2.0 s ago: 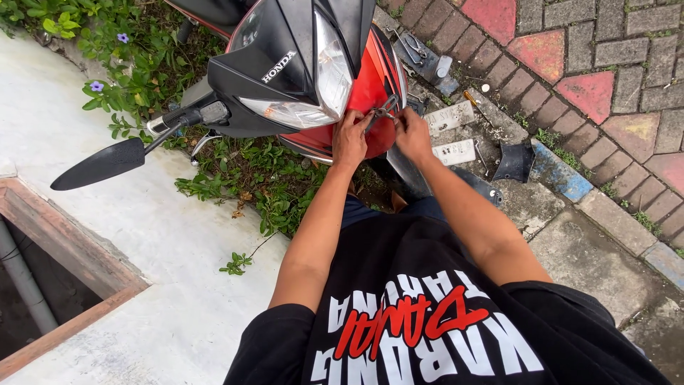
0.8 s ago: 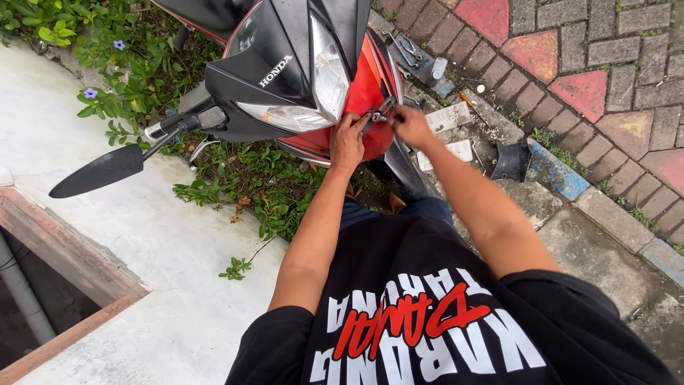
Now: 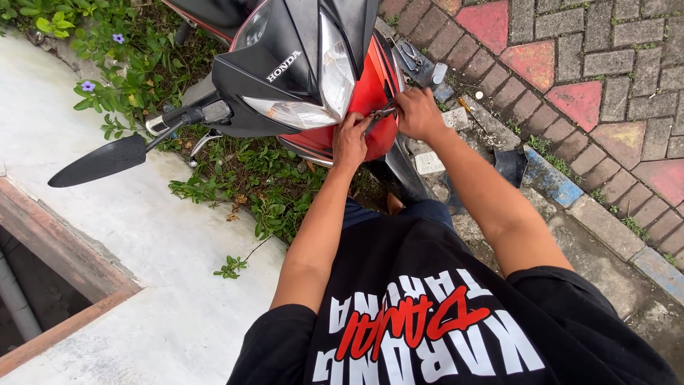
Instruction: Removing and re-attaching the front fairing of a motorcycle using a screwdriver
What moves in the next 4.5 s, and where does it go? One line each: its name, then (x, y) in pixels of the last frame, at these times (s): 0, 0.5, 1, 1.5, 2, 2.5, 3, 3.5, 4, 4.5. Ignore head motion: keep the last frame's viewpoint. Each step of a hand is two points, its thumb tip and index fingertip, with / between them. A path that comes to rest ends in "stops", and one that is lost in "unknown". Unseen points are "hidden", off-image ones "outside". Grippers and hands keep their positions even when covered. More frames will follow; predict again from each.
small silver wrench: (388, 111) (387, 111) (373, 128) (383, 126) (380, 148) (392, 113) (386, 111) (388, 113) (373, 129) (377, 148)
right hand: (396, 110)/(399, 109) (396, 105)/(395, 105) (372, 138)/(370, 138) (387, 134)/(385, 134) (382, 158)/(380, 160) (402, 116)/(406, 114) (392, 104)/(395, 104) (397, 112)/(399, 110) (373, 139)/(370, 140) (384, 153)/(386, 152)

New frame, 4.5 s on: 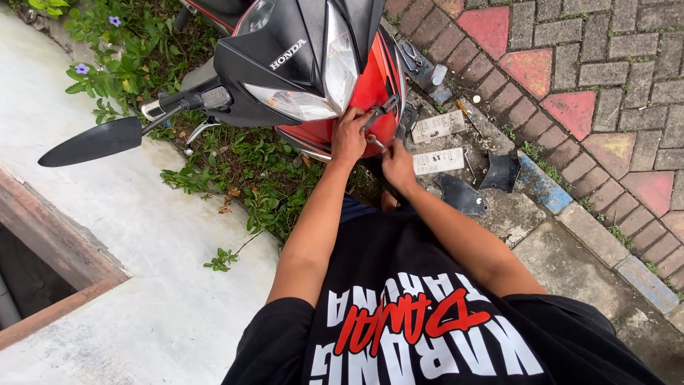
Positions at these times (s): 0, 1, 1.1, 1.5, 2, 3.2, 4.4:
small silver wrench: (377, 143) (386, 106) (388, 103) (391, 101) (392, 112) (407, 139) (413, 137)
left hand: (362, 129)/(375, 114) (361, 127)/(371, 118) (362, 126)/(372, 117) (362, 126)/(373, 115) (363, 127)/(374, 118) (369, 76)/(365, 47) (365, 54)/(362, 43)
right hand: (384, 148)/(386, 148) (400, 95)/(398, 100) (402, 96)/(398, 97) (404, 95)/(397, 92) (398, 117)/(400, 116) (414, 145)/(413, 142) (417, 148)/(416, 146)

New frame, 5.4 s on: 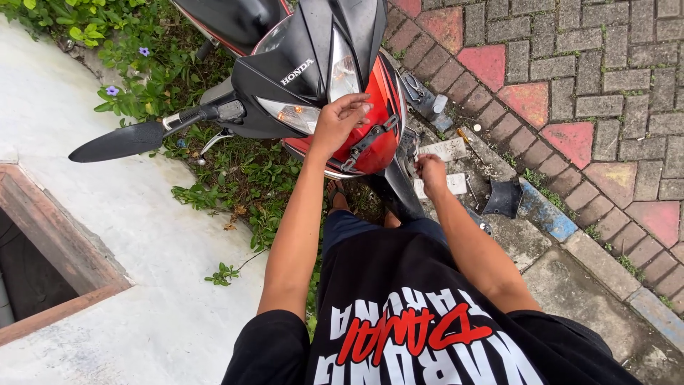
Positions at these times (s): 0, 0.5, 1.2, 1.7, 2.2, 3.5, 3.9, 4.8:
small silver wrench: (416, 153) outside outside (397, 127) (392, 125) (390, 124) (388, 122) (381, 144)
left hand: (368, 109)/(368, 98) (355, 98)/(356, 95) (356, 96)/(357, 93) (365, 109)/(361, 97) (363, 156)/(358, 144) (372, 156)/(368, 134) (371, 158)/(368, 136) (359, 156)/(368, 139)
right hand: (420, 156)/(420, 156) outside outside (407, 131)/(406, 126) (398, 123)/(399, 120) (403, 120)/(398, 120) (396, 114)/(397, 117) (379, 153)/(380, 158)

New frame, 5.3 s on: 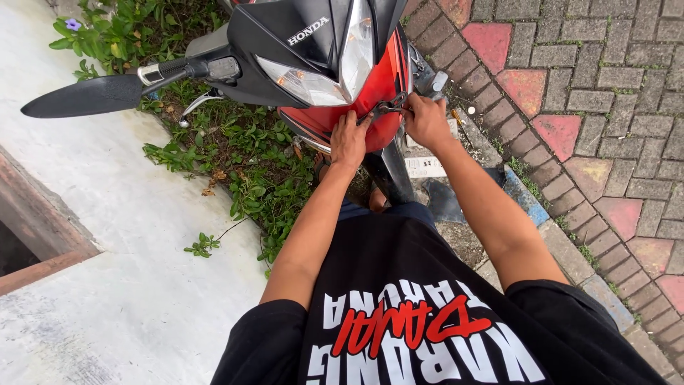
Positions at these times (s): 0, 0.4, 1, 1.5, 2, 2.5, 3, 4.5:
small silver wrench: (394, 109) (395, 101) (393, 99) (393, 101) (376, 124) (395, 111) (392, 102) (392, 115)
right hand: (403, 112)/(408, 108) (407, 97)/(410, 93) (402, 88)/(403, 88) (402, 95)/(407, 93) (373, 136)/(376, 136) (410, 117)/(412, 113) (407, 91)/(402, 91) (397, 124)/(398, 119)

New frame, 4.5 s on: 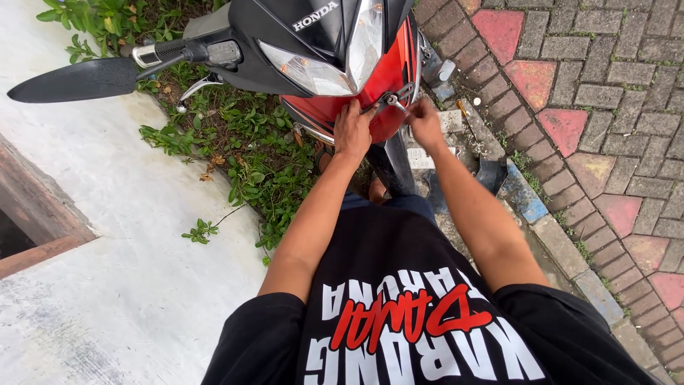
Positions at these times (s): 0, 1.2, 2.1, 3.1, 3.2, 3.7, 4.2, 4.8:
small silver wrench: (399, 106) (420, 93) (397, 93) (398, 92) (402, 93) (380, 113) (403, 98) (399, 90)
right hand: (404, 115)/(405, 110) (433, 98)/(435, 93) (406, 89)/(404, 79) (413, 81)/(410, 83) (425, 91)/(417, 91) (379, 127)/(380, 131) (417, 98)/(421, 95) (410, 76)/(412, 76)

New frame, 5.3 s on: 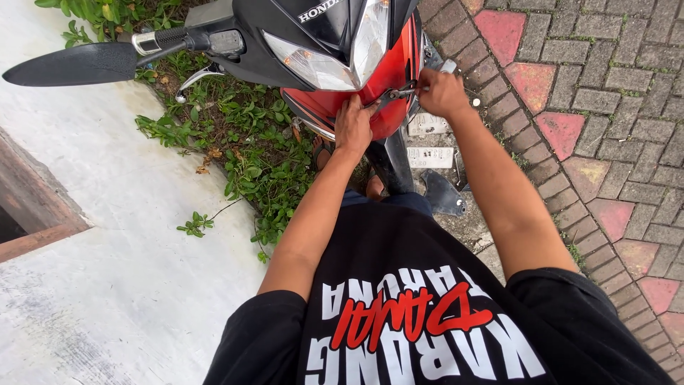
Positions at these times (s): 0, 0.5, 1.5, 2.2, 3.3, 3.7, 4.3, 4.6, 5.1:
small silver wrench: (405, 91) (387, 110) (430, 122) (407, 87) (398, 87) (398, 100) (382, 121) (401, 98) (401, 90)
right hand: (433, 96)/(418, 91) (386, 126)/(388, 129) (439, 128)/(433, 126) (412, 83)/(415, 81) (403, 77)/(406, 74) (406, 107)/(411, 103) (388, 128)/(387, 127) (412, 97)/(416, 96) (408, 82)/(410, 78)

